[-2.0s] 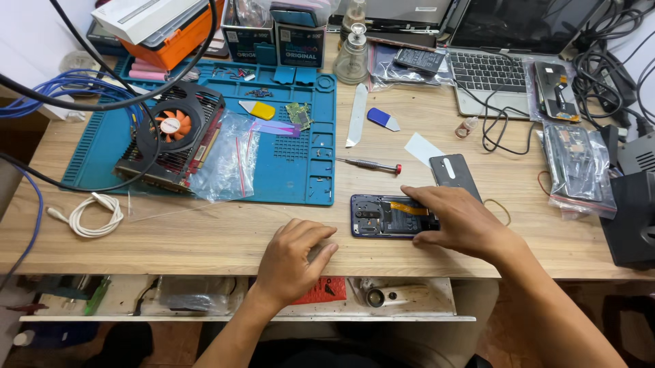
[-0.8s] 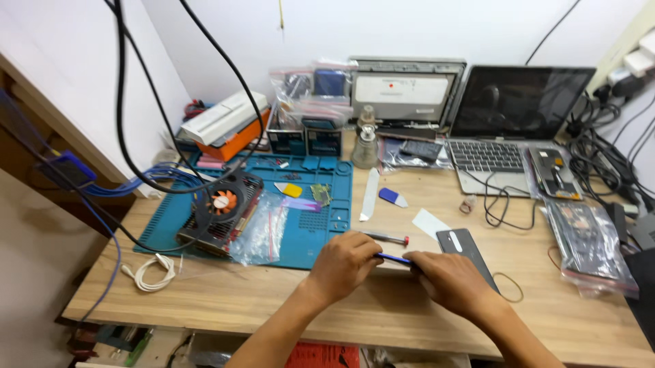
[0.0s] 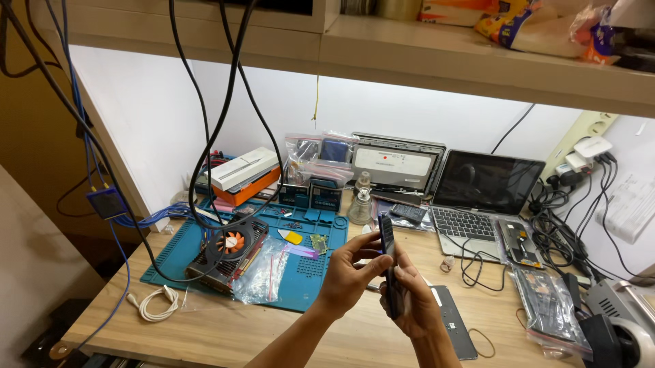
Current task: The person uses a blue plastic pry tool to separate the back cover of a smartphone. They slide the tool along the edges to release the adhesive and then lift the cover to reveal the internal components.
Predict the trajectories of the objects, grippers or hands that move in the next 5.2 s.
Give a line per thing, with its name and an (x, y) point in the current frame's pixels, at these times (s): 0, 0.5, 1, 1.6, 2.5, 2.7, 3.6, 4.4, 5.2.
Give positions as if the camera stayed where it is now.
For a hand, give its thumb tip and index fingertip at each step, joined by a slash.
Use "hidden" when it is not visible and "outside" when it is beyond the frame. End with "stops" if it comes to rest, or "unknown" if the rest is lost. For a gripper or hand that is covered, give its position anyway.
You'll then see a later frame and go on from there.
blue-edged smartphone: (389, 266) (374, 193) (357, 161) (351, 160) (351, 165) (350, 164) (348, 163) (348, 164) (356, 162)
SIM ejector pin with yellow cord: (314, 120) (314, 120) (319, 109) (333, 120) (338, 120) (337, 119) (339, 121) stops
left hand: (391, 259)/(386, 234) (337, 165)/(348, 158) (319, 121)/(322, 106) (336, 123)/(334, 118) (343, 120)/(339, 118) (342, 119)/(337, 117) (344, 123)/(338, 120) (345, 123)/(340, 122) (349, 123)/(344, 123)
right hand: (395, 270)/(387, 237) (379, 195)/(367, 171) (363, 161)/(352, 142) (355, 165)/(339, 147) (354, 168)/(341, 149) (354, 167)/(341, 148) (352, 164)/(350, 146) (350, 162)/(349, 143) (355, 158)/(379, 139)

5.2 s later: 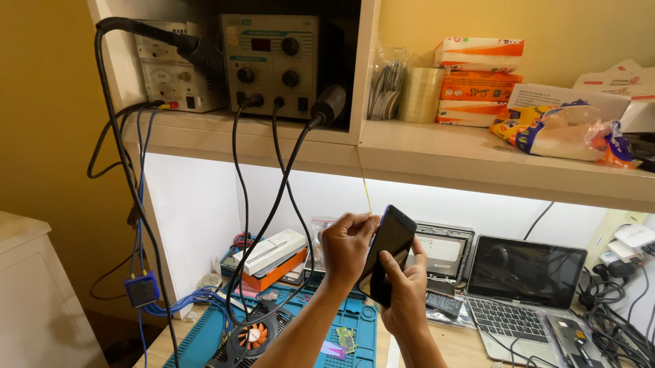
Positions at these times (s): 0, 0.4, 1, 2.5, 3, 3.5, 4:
blue-edged smartphone: (387, 256) (386, 254) (440, 363) outside outside outside outside
SIM ejector pin with yellow cord: (374, 218) (374, 217) (352, 218) stops
left hand: (379, 219)/(374, 218) (377, 216)/(374, 216) (402, 318)/(404, 326) outside outside outside outside
right hand: (386, 253)/(408, 232) (385, 251)/(410, 231) (434, 361)/(467, 330) outside outside outside outside

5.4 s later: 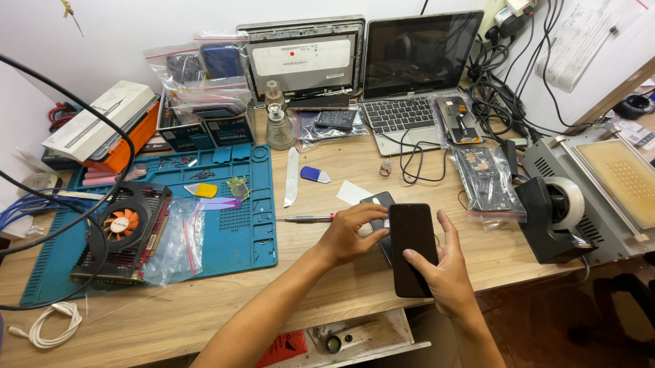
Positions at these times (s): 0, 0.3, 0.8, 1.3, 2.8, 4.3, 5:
blue-edged smartphone: (412, 250) (413, 251) (409, 250) (424, 246) (316, 233) (273, 210) (277, 211)
blue plastic pry tool: (314, 175) (314, 175) (314, 175) (314, 175) (314, 175) (330, 224) (324, 225)
small SIM card tray: (385, 223) (386, 224) (380, 223) (381, 220) hidden (371, 215) (371, 215)
left hand: (388, 233)/(387, 217) (388, 231)/(388, 220) (379, 231)/(379, 224) (377, 226)/(377, 219) (292, 234)/(286, 231) (281, 200)/(267, 195) (275, 195)/(275, 203)
right hand: (408, 251)/(438, 211) (409, 252)/(439, 213) (404, 249)/(429, 214) (419, 246)/(445, 213) (362, 225)/(341, 222) (319, 222)/(322, 219) (306, 225)/(316, 221)

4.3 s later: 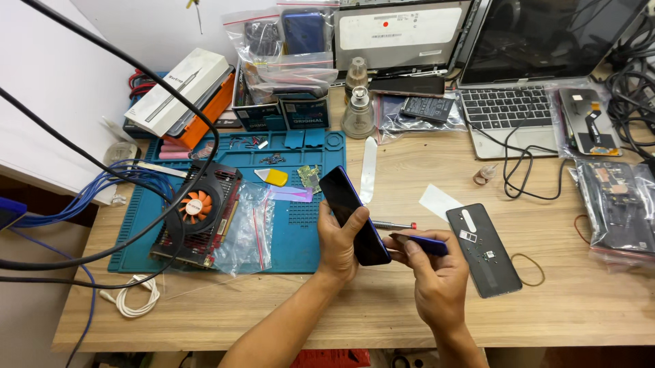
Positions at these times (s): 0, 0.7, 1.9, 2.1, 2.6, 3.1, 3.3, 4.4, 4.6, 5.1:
blue plastic pry tool: (422, 244) (414, 243) (414, 244) (409, 251) (398, 258) (414, 249) (415, 249) (422, 248) (421, 246) (419, 254)
left hand: (367, 209)/(346, 197) (359, 201)/(353, 206) (377, 208)/(343, 190) (378, 211)/(343, 197) (376, 212)/(342, 202) (378, 214)/(345, 203) (378, 214)/(346, 203) (375, 210)/(357, 201) (378, 212)/(354, 199) (384, 217)/(352, 201)
right hand: (411, 242)/(414, 239) (394, 243)/(405, 240) (396, 240)/(409, 242) (394, 241)/(408, 244) (387, 243)/(396, 253) (395, 243)/(407, 241) (395, 241)/(409, 247) (399, 241)/(414, 241) (399, 239)/(415, 244) (398, 247)/(412, 249)

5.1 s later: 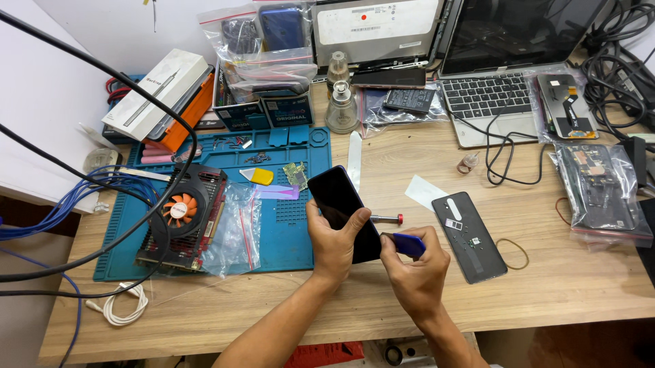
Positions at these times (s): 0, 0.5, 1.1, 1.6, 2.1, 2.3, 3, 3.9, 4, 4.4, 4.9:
blue-edged smartphone: (345, 214) (345, 216) (344, 216) (344, 216) (331, 209) (328, 209) (366, 223) (402, 237) (395, 234) (348, 224) (334, 226)
blue plastic pry tool: (404, 244) (397, 248) (400, 244) (400, 246) (397, 178) (383, 181) stops
dark phone back cover: (469, 237) (469, 237) (469, 237) (469, 237) (469, 237) (469, 237) (457, 230) (496, 223) (496, 216) (496, 224) (496, 224)
thin white plastic card: (425, 191) (425, 191) (425, 191) (425, 191) (425, 191) (425, 191) (425, 191) (425, 191) (425, 191) (405, 193) (410, 190)
left hand: (368, 209)/(336, 196) (369, 209)/(335, 197) (369, 210)/(334, 200) (370, 211)/(335, 200) (346, 194)/(322, 188) (341, 193)/(318, 190) (391, 220)/(367, 198) (442, 239)/(409, 213) (425, 233)/(402, 214) (371, 211)/(363, 198) (353, 211)/(342, 202)
right hand: (384, 239)/(397, 240) (382, 241)/(395, 245) (384, 238)/(398, 241) (382, 242)/(395, 241) (394, 193)/(401, 171) (415, 189)/(419, 162) (442, 200)/(448, 179) (476, 240)/(507, 212) (468, 232)/(475, 203) (422, 210)/(419, 181) (414, 213)/(415, 190)

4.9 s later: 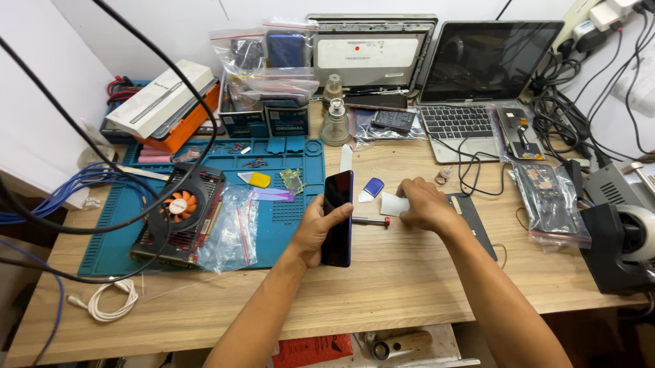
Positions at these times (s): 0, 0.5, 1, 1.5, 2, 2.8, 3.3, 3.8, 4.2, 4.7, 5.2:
blue-edged smartphone: (338, 219) (317, 192) (315, 190) (320, 205) stops
thin white plastic card: (394, 204) (384, 216) (366, 228) (365, 247) (362, 239) (364, 236) (366, 238) stops
left hand: (356, 204)/(345, 199) (326, 186)/(304, 179) (328, 196)/(330, 184) (343, 214)/(340, 199) (352, 214)/(349, 199) (352, 214)/(351, 199) (353, 212)/(355, 201) stops
right hand: (402, 218)/(402, 199) (369, 202)/(364, 200) (358, 206)/(360, 199) (379, 209)/(370, 205) (372, 205)/(368, 202) (370, 203)/(368, 202) (373, 207)/(367, 203) (372, 209)/(369, 205) stops

